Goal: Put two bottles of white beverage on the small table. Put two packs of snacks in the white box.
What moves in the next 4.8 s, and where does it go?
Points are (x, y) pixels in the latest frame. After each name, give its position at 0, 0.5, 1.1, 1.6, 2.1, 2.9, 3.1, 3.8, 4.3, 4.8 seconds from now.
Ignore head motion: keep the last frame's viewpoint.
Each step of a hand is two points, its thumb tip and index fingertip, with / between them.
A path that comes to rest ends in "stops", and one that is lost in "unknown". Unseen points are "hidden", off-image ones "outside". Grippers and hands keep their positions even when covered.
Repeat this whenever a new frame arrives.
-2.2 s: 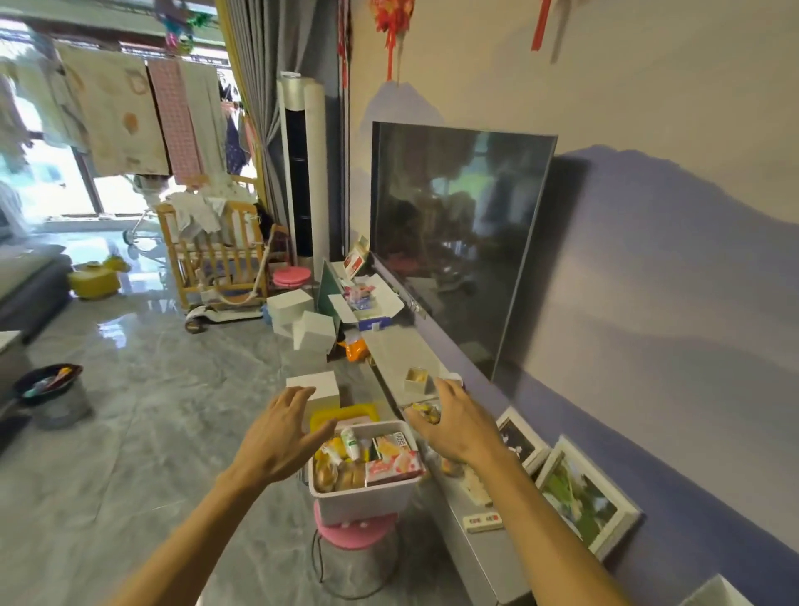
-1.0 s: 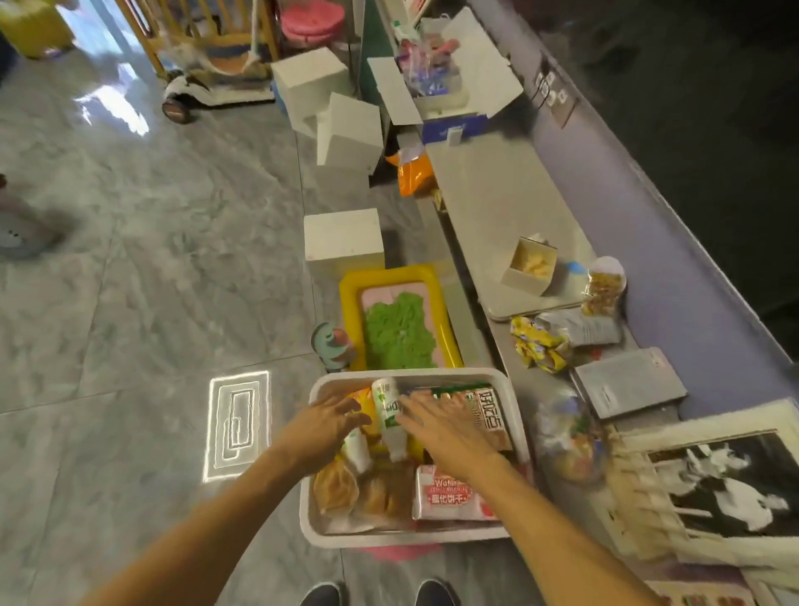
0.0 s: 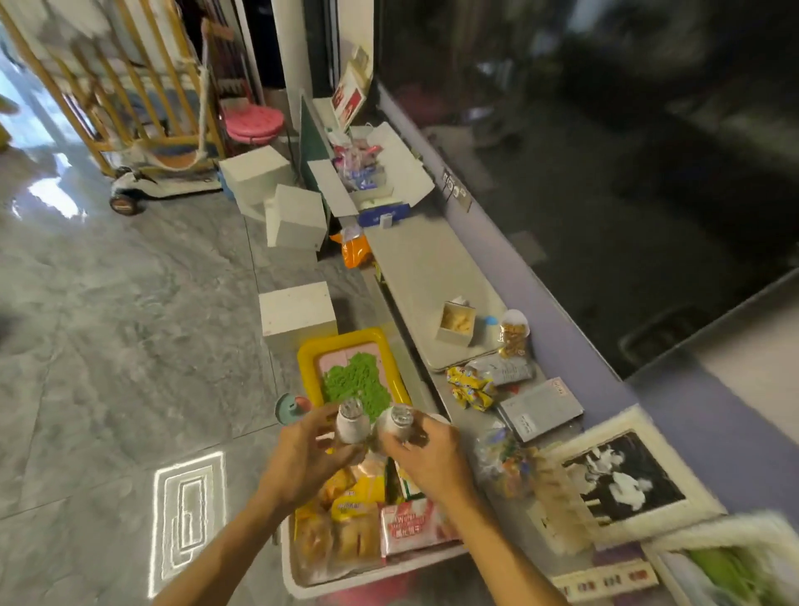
small white drink bottle: (352, 425) (659, 538) hidden hidden hidden hidden hidden hidden hidden hidden
small white drink bottle: (399, 425) outside hidden hidden hidden hidden hidden hidden hidden hidden
left hand: (363, 452)/(355, 413) (617, 574)/(658, 475) unknown
right hand: (384, 433)/(394, 429) outside unknown

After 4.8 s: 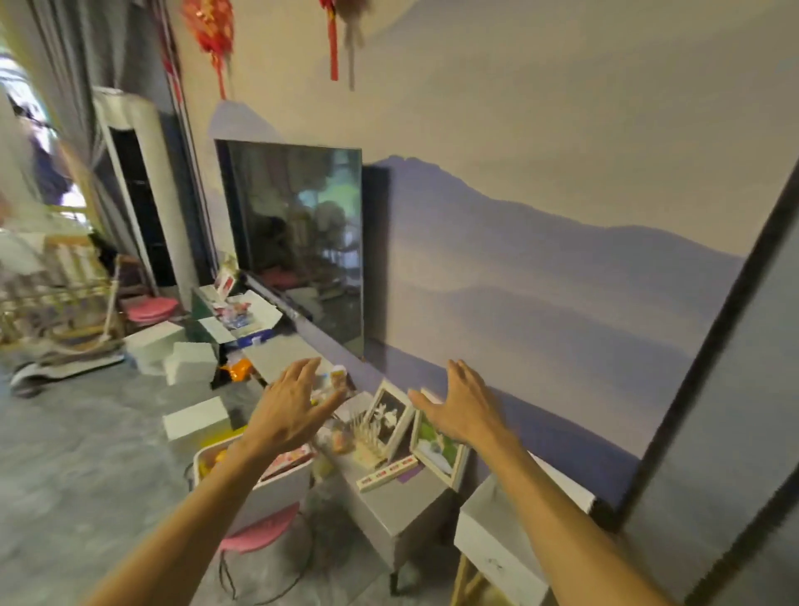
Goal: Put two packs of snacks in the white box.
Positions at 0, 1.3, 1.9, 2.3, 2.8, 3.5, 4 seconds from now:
clear and yellow bread pack: hidden (212, 432) (220, 489) (214, 464) (217, 337) (350, 307) (475, 372)
small orange snack pack: hidden (219, 411) (224, 460) (230, 429) (246, 330) (375, 312) (526, 402)
left hand: (347, 383)/(319, 356) (219, 415)/(197, 423) (235, 479)/(213, 484) (221, 465)/(213, 463) (219, 348)/(213, 350) (343, 322)/(347, 307) (467, 387)/(471, 367)
right hand: (410, 386)/(451, 354) (237, 398)/(259, 391) (220, 472)/(238, 458) (226, 439)/(238, 434) (241, 338)/(256, 342) (380, 330)/(396, 332) (520, 419)/(544, 427)

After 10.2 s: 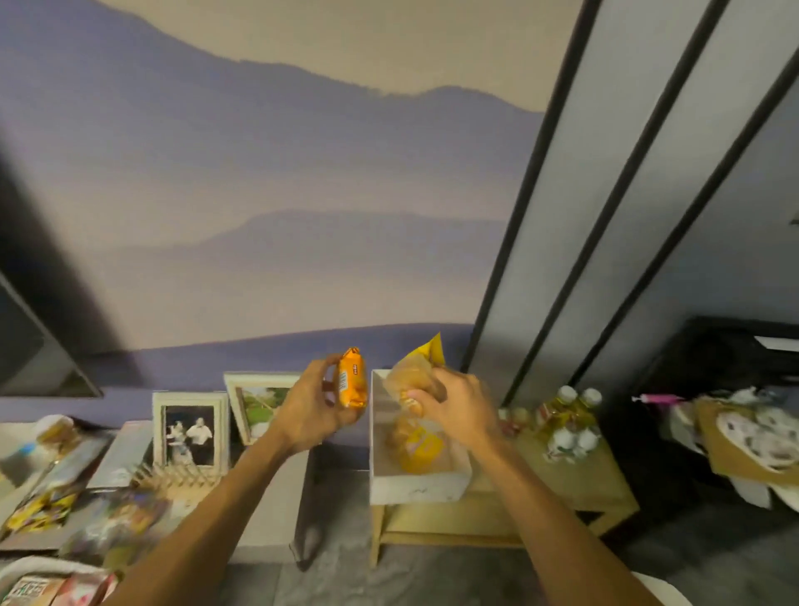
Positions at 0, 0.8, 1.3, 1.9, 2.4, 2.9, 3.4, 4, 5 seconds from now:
small orange snack pack: (352, 379) (386, 450) (384, 462) stops
clear and yellow bread pack: (416, 372) (421, 430) (427, 443) stops
green and white cracker pack: (31, 592) (31, 592) (31, 592) (31, 592) (31, 592) (31, 592) (31, 592) outside outside
left hand: (363, 414)/(344, 358) (411, 451)/(394, 411) (340, 374)/(308, 347) outside outside outside outside outside outside
right hand: (410, 389)/(430, 384) (427, 442)/(434, 431) (400, 364)/(418, 329) (42, 460)/(83, 356) outside outside outside outside outside

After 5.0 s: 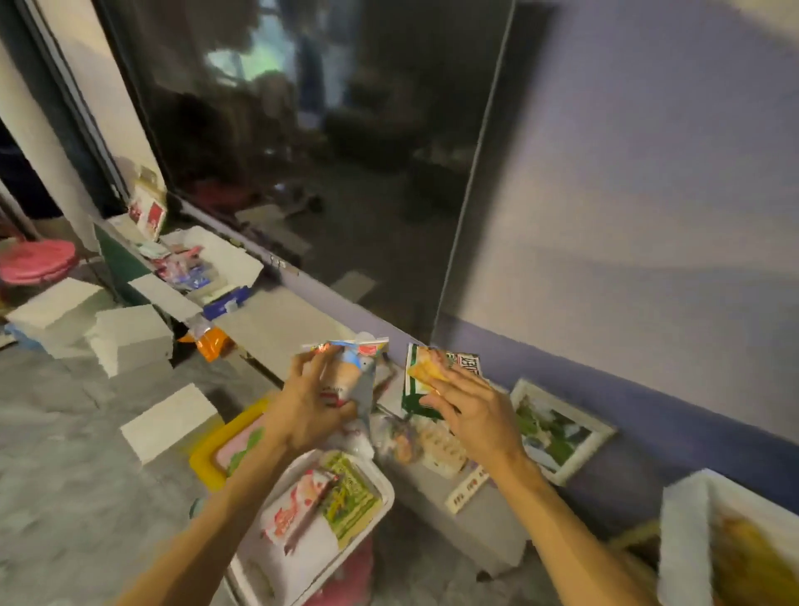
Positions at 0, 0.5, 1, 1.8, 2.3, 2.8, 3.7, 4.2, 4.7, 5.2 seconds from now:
white and blue rice cracker pack: (351, 381) (641, 454) outside (732, 521) (747, 527) (737, 517) stops
green and white cracker pack: (439, 380) outside outside outside outside outside stops
left hand: (358, 406)/(340, 348) (667, 485)/(662, 406) outside (794, 540)/(747, 482) outside/(757, 474) outside/(793, 379) (472, 581)/(375, 475) (268, 523)/(222, 483) (308, 490)/(278, 478) (313, 509)/(291, 493)
right hand: (427, 396)/(425, 374) outside/(777, 495) outside (798, 581)/(776, 562) outside outside (549, 531)/(550, 415) (317, 503)/(342, 422) (324, 500)/(338, 461) (321, 529)/(343, 471)

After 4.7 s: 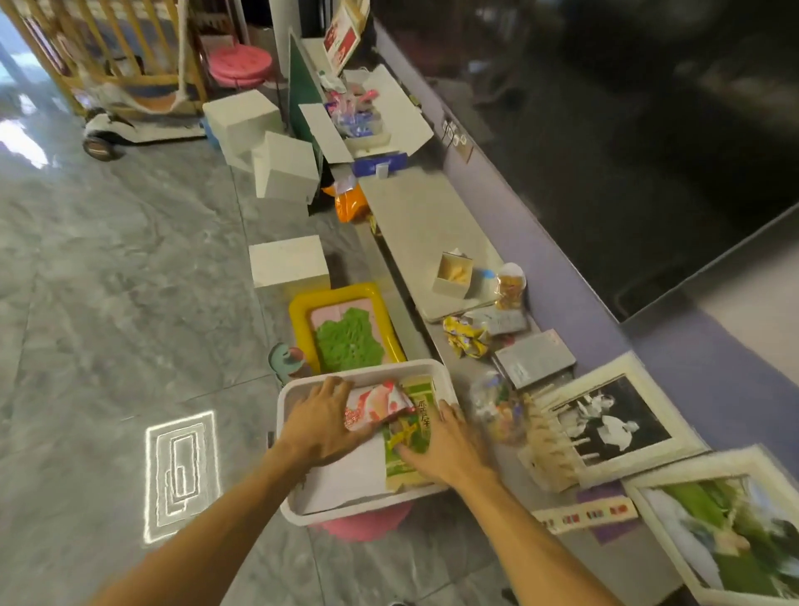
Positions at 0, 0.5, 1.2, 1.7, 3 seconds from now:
red and white wafer pack: (372, 406) (373, 404) (395, 304) outside outside
green sunflower seed bag: (409, 435) (409, 426) (485, 337) outside outside
left hand: (383, 419)/(355, 380) (375, 426)/(360, 395) (419, 348)/(367, 289) outside outside
right hand: (394, 439)/(429, 400) (374, 451)/(423, 406) (440, 381)/(518, 308) outside outside

